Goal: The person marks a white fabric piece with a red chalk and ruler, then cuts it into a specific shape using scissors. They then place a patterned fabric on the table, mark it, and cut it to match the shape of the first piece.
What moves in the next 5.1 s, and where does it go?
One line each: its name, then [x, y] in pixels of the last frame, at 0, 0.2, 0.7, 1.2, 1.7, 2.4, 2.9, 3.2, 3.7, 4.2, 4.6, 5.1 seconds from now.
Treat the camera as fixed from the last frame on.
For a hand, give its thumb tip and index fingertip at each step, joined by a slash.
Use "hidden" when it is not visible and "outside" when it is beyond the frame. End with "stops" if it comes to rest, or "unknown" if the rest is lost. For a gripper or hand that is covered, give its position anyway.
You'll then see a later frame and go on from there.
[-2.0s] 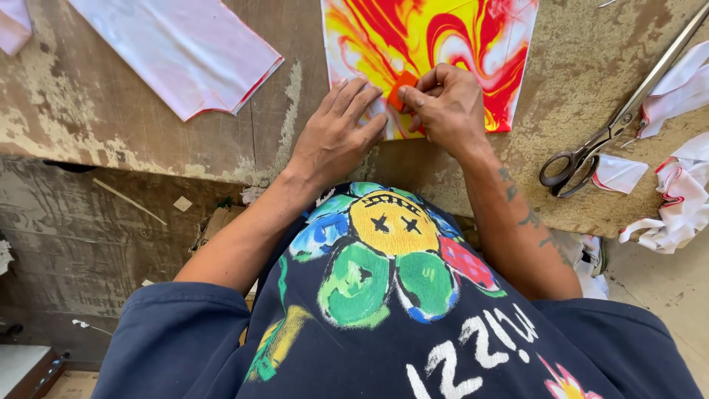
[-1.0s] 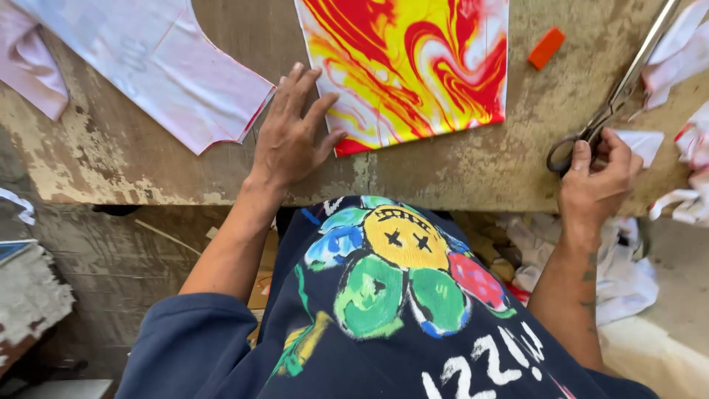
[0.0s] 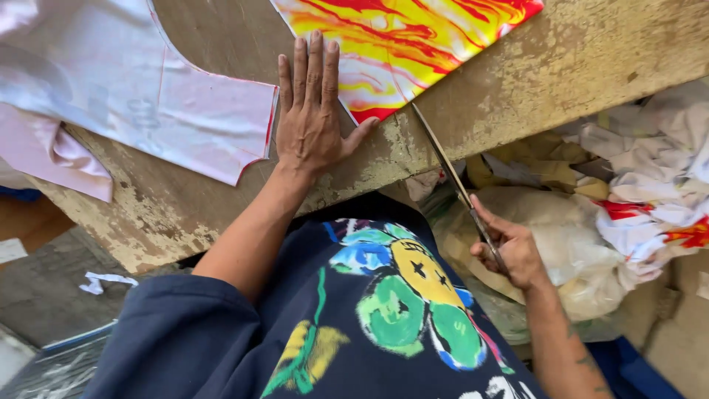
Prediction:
large metal scissors: [463, 194] [460, 184] [462, 175] [434, 173] [397, 162] [382, 133] [408, 92] [425, 51] [398, 182] [437, 193] [382, 153] [331, 140]
small red-yellow marbled fabric piece: [404, 39] [404, 39] [404, 39] [404, 39] [404, 39] [404, 39] [404, 39] [404, 39] outside outside outside outside
left hand: [381, 112]/[332, 46] [384, 109]/[332, 43] [383, 109]/[331, 39] [380, 117]/[333, 44] [366, 73]/outside [364, 77]/outside [361, 70]/outside [355, 69]/outside [384, 8]/outside [369, 62]/outside [339, 122]/[337, 71] [307, 77]/[287, 11]
right hand: [472, 249]/[478, 200] [461, 234]/[468, 180] [454, 226]/[463, 175] [419, 223]/[439, 176] [372, 212]/[407, 172] [377, 176]/[390, 146] [414, 147]/[415, 116] [430, 122]/[432, 77] [391, 249]/[409, 204] [424, 245]/[445, 203] [397, 195]/[399, 161] [312, 189]/[355, 146]

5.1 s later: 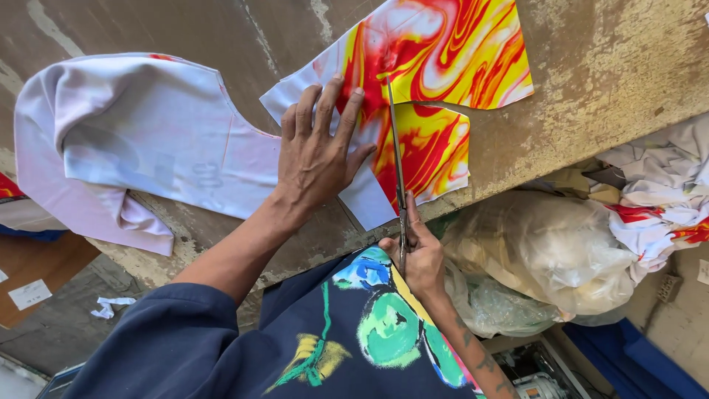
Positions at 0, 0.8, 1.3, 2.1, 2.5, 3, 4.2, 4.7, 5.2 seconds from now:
large metal scissors: [401, 202] [402, 181] [402, 167] [455, 159] [437, 176] [504, 104] [618, 29] outside outside
small red-yellow marbled fabric piece: [432, 78] [434, 71] [431, 66] [439, 70] [435, 68] [439, 58] [457, 35] [457, 35] outside
marbled fabric offcut with white edge: hidden hidden hidden hidden hidden hidden [455, 159] [666, 49] [707, 5]
white shaped garment panel: [138, 133] [138, 133] [138, 133] [138, 133] [138, 133] [138, 133] [138, 133] [163, 142] outside
left hand: [372, 142]/[361, 91] [374, 143]/[352, 80] [373, 143]/[349, 80] [373, 147]/[355, 79] [373, 148]/[356, 81] [381, 133]/[352, 79] [474, 179]/[464, 159] [273, 149]/[189, 104] outside
right hand: [377, 241]/[410, 195] [374, 220]/[407, 175] [381, 210]/[400, 178] [483, 194]/[455, 181] [472, 198]/[437, 177] [552, 111]/[500, 102] [657, 97]/[656, 14] outside outside

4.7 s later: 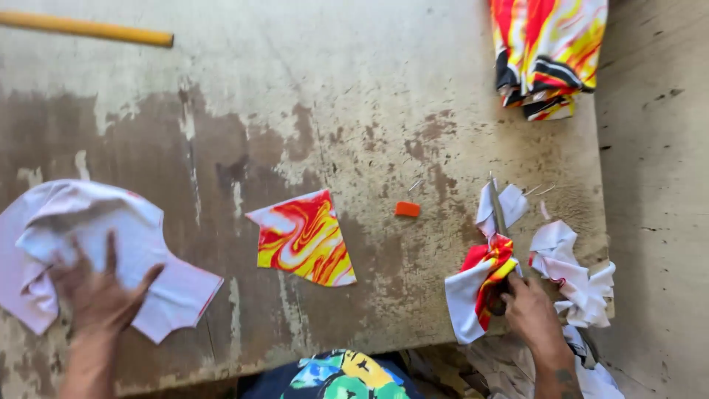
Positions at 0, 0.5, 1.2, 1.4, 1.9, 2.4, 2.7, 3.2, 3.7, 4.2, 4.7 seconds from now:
large metal scissors: [501, 227] [518, 235] stops
small red-yellow marbled fabric piece: [302, 237] [323, 157] [461, 19] [461, 19] [461, 19] [461, 19] [461, 19] [461, 19] [461, 19] [461, 19] [420, 26]
marbled fabric offcut with white edge: [479, 286] [489, 271] stops
white shaped garment panel: [100, 244] [144, 115] outside outside stops
rectangular marbled fabric with white borders: hidden hidden hidden outside [278, 138] [245, 175] [203, 155] [225, 165] [239, 233] [246, 224] [246, 224]
yellow wooden ruler: [86, 29] [86, 29] outside outside stops
left hand: [167, 272]/[123, 228] [213, 118]/[179, 70] outside outside [182, 235]/[183, 249] [110, 220]/[99, 222] [21, 241]/[2, 241] [144, 260]/[130, 232] [148, 267]/[111, 241] [108, 252]/[70, 228] [171, 250]/[152, 234]
right hand: [500, 291]/[506, 272] [324, 184]/[325, 164] outside outside [322, 124]/[314, 115] [339, 81]/[345, 74] [394, 132]/[403, 125] [326, 220]/[343, 187] [316, 241]/[343, 201] [389, 55]/[414, 41] [415, 17]/[418, 27]

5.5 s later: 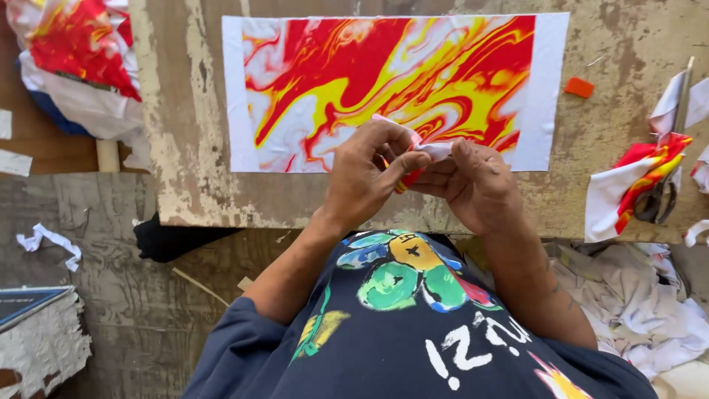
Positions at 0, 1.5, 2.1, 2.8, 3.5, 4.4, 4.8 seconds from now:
small red-yellow marbled fabric piece: [419, 155] [422, 132] [394, 79] [396, 130] [392, 130] [390, 125] [390, 125]
left hand: [427, 153]/[412, 145] [357, 121]/[338, 117] [316, 109]/[312, 108] [303, 160]/[312, 160] [302, 166]/[310, 165] [292, 129]/[285, 112] [299, 132]/[291, 113]
right hand: [449, 148]/[434, 158] [524, 89]/[520, 69] [487, 108]/[481, 101] [469, 163]/[466, 156] [466, 167]/[462, 161] [469, 128]/[506, 107] [478, 125]/[510, 108]

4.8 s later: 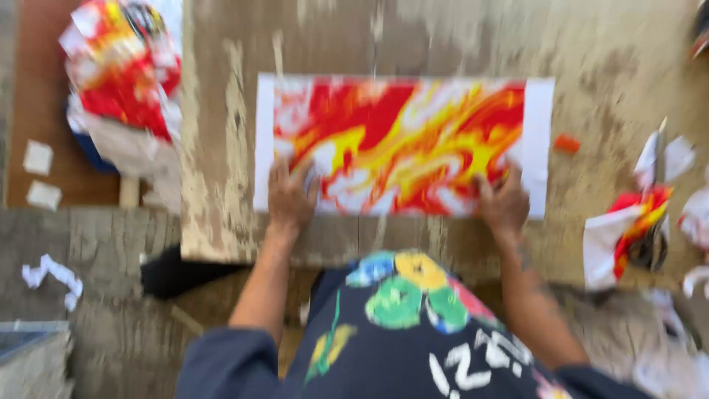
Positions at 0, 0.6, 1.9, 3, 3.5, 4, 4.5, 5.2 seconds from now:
large metal scissors: [656, 199] [656, 199] [656, 199] [656, 199] [656, 199] [656, 199] [656, 199] outside
left hand: [317, 179]/[311, 162] [322, 181]/[315, 164] [302, 192]/[294, 177] [318, 201]/[294, 177] [328, 197]/[314, 172] [305, 181]/[295, 160] [323, 187]/[316, 169] [446, 234]/[446, 222]
right hand: [477, 177]/[505, 163] [470, 179]/[506, 161] [483, 193]/[511, 180] [468, 199]/[511, 177] [527, 192]/[546, 184] [655, 225]/[661, 224] [634, 242]/[640, 235] [686, 265]/outside

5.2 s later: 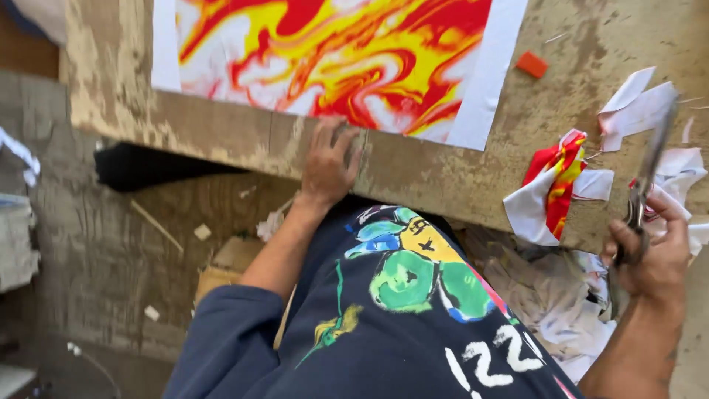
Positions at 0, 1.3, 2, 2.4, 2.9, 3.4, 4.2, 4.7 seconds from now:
large metal scissors: [641, 191] [456, 192] [455, 190] [458, 194] [390, 181] [345, 155] [348, 117] [364, 75]
small red-yellow marbled fabric piece: [332, 72] [332, 72] [332, 72] [332, 72] [320, 75] [323, 66] [318, 56] [315, 65]
rectangular marbled fabric with white borders: [332, 50] [332, 50] [332, 50] [332, 50] [321, 37] [318, 23] [305, 17] [304, 22]
left hand: [358, 149]/[359, 134] [384, 147]/[388, 127] [384, 148]/[387, 126] [384, 146]/[387, 126] [389, 124]/[378, 115] [384, 104]/[379, 114] [381, 100]/[374, 109] [381, 113]/[381, 116]
right hand: [613, 226]/[648, 202] [449, 237]/[454, 198] [447, 236]/[453, 197] [458, 240]/[457, 207] [386, 259]/[391, 235] [310, 191]/[352, 191] [323, 170]/[369, 164] [342, 140]/[379, 143]

